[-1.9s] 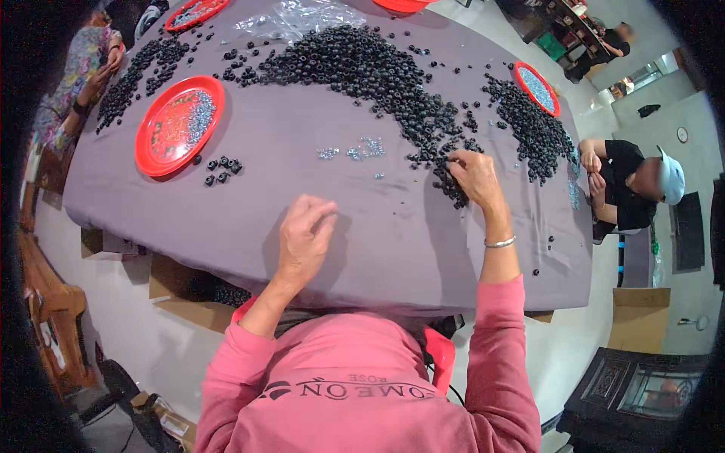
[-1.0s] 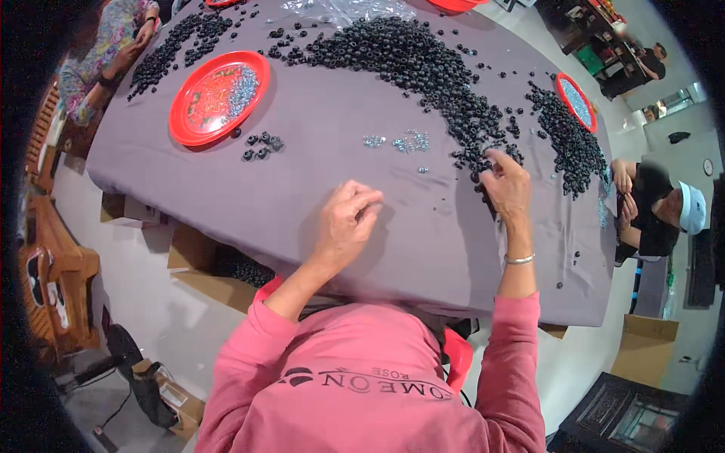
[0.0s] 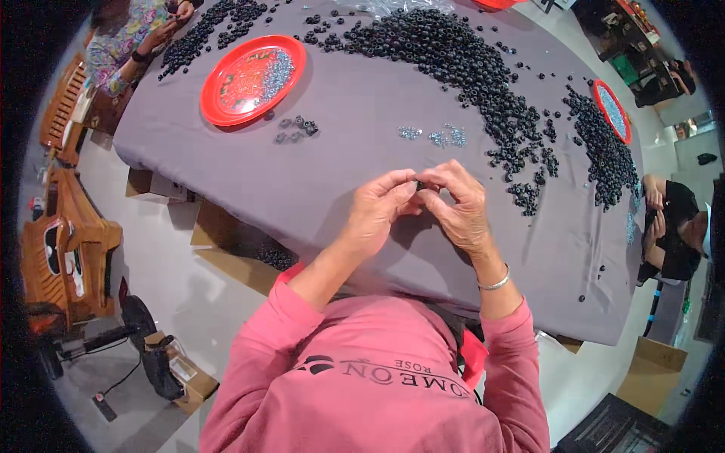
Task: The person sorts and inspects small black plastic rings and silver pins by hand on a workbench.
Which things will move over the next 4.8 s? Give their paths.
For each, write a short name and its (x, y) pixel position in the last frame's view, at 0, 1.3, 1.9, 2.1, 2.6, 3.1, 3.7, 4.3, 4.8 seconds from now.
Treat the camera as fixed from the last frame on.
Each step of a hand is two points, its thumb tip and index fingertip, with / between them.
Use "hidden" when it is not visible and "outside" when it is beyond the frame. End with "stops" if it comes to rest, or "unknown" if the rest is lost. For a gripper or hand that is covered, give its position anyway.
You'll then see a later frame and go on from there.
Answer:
small black plastic ring: (420, 185) (410, 190) (384, 171) (383, 175) (380, 168) (377, 168) (382, 172) (379, 174) hidden
left hand: (407, 184)/(415, 174) (406, 187)/(411, 181) (375, 172)/(381, 163) (376, 175)/(382, 168) (373, 168)/(379, 160) (372, 170)/(377, 162) (378, 173)/(382, 166) (371, 175)/(378, 166) (401, 164)/(404, 155)
right hand: (425, 192)/(424, 176) (507, 175)/(506, 171) (448, 143)/(445, 136) (431, 143)/(430, 138) (427, 131)/(423, 124) (421, 153)/(422, 145) (423, 160)/(421, 152) (416, 160)/(415, 155) (418, 165)/(414, 158)

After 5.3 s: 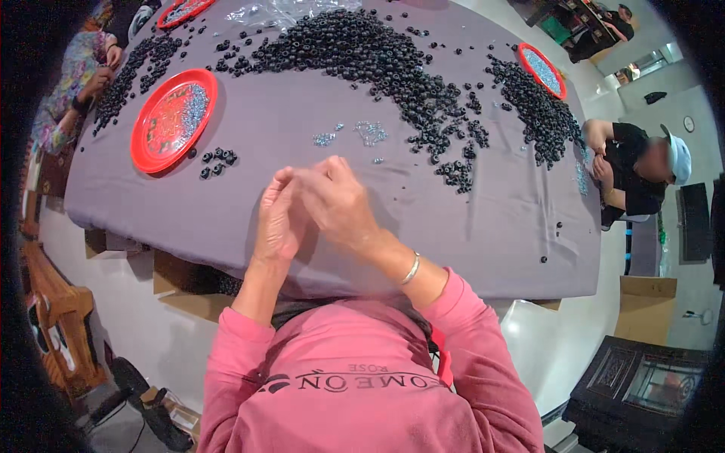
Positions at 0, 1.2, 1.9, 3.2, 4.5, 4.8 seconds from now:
small black plastic ring: hidden (316, 186) (326, 192) (325, 197) (315, 193) (227, 164)
left hand: (294, 181)/(292, 172) (294, 188)/(296, 181) (282, 204)/(284, 197) (276, 213)/(286, 198) (270, 205)/(272, 194) (215, 172)/(214, 161)
right hand: (309, 188)/(301, 170) (420, 167)/(421, 162) (378, 167)/(378, 163) (289, 212)/(277, 202) (289, 198)/(293, 225) (332, 220)/(344, 229)

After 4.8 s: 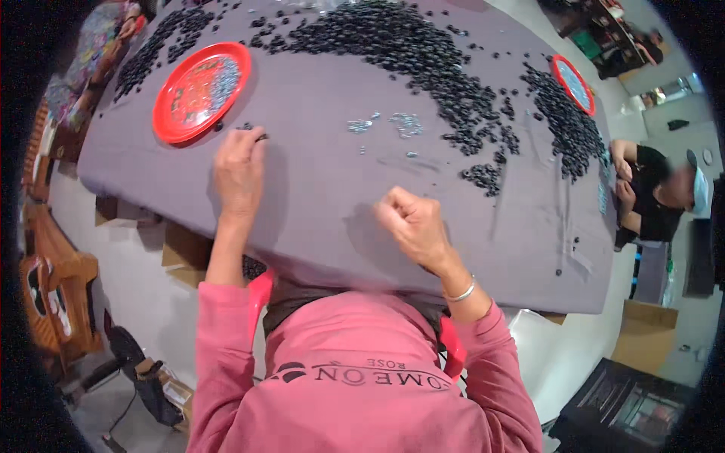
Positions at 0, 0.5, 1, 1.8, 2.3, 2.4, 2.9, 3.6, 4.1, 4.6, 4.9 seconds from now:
small black plastic ring: (263, 137) (265, 145) (266, 153) stops
small black plastic ring: hidden hidden (365, 187) (309, 174) (316, 177) (320, 179) hidden hidden hidden (374, 175) (362, 181)
left hand: (261, 141)/(261, 129) (301, 160)/(303, 143) (355, 193)/(363, 181) (300, 175)/(311, 167) (306, 175)/(319, 168) (310, 177)/(322, 169) (335, 171)/(346, 162) (342, 170)/(349, 159) (354, 166)/(360, 155) (370, 177)/(376, 166) (353, 184)/(361, 175)
right hand: (384, 206)/(394, 217) (486, 180)/(488, 170) (372, 192)/(367, 183) (358, 158)/(352, 149) (345, 171)/(340, 162) (345, 172)/(339, 161) (343, 165)/(338, 162) (356, 171)/(352, 161) (373, 177)/(370, 157) (488, 167)/(484, 162) (471, 168)/(470, 166)

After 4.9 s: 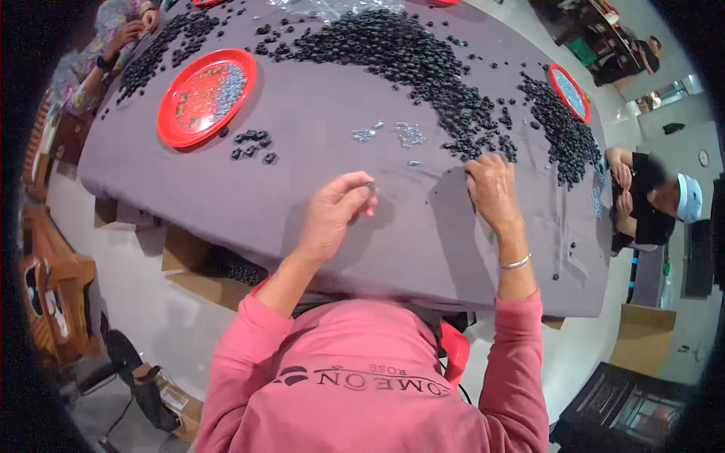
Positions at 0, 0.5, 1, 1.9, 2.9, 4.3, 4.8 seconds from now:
small black plastic ring: (369, 187) (378, 188) (371, 189) hidden hidden (255, 151) (255, 151)
left hand: (361, 189)/(369, 181) (352, 194)/(360, 183) (345, 196)/(353, 183) (334, 189)/(338, 178) (343, 195)/(348, 184) (264, 156)/(259, 139) (371, 191)/(369, 174)
right hand: (472, 174)/(472, 172) (374, 186)/(367, 182) (358, 188)/(355, 187) (343, 186)/(344, 183) (349, 178)/(352, 208) (482, 181)/(479, 182) (512, 194)/(517, 185)

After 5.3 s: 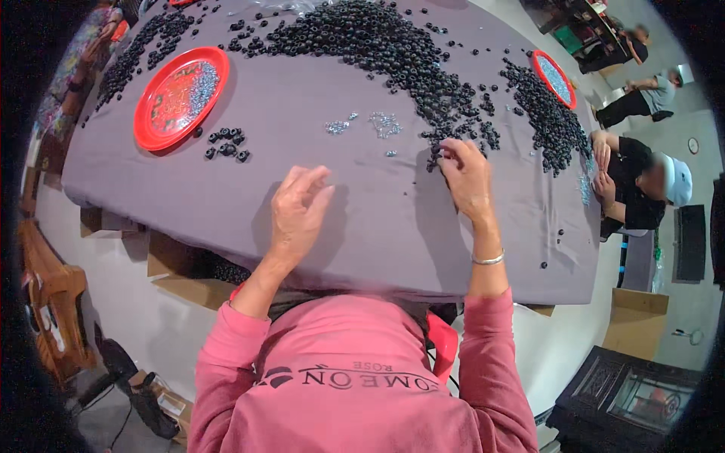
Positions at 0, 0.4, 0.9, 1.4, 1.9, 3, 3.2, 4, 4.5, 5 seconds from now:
left hand: (329, 190)/(326, 171) (323, 191)/(321, 173) (311, 192)/(310, 177) (307, 196)/(306, 181) (308, 194)/(307, 179) (293, 198)/(294, 182) (303, 196)/(302, 183) (295, 198)/(293, 184) (294, 195)/(293, 181) (294, 191)/(293, 178)
right hand: (446, 159)/(447, 144) (464, 157)/(464, 155) (391, 153)/(385, 144) (431, 102)/(427, 93) (480, 116)/(471, 126) outside (402, 109)/(398, 98) (366, 98)/(357, 90) (390, 39)/(388, 31) (477, 77)/(482, 67)

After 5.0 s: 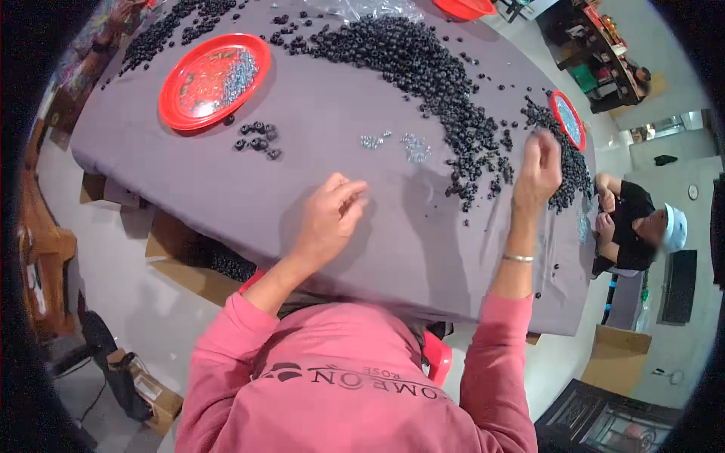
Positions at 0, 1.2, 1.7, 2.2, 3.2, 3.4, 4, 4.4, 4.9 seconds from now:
left hand: (361, 201)/(363, 188) (362, 304)/(375, 294) (362, 310)/(368, 297) (363, 340)/(368, 337) (356, 307)/(370, 297) (408, 237)/(416, 224) (407, 222)/(414, 213) stops
right hand: (533, 138)/(537, 130) (394, 314)/(384, 309) (396, 307)/(392, 298) (390, 290)/(388, 284) (397, 339)/(397, 339) (476, 262)/(470, 251) (478, 200)/(474, 190) (489, 200)/(488, 187) (484, 198)/(484, 186)

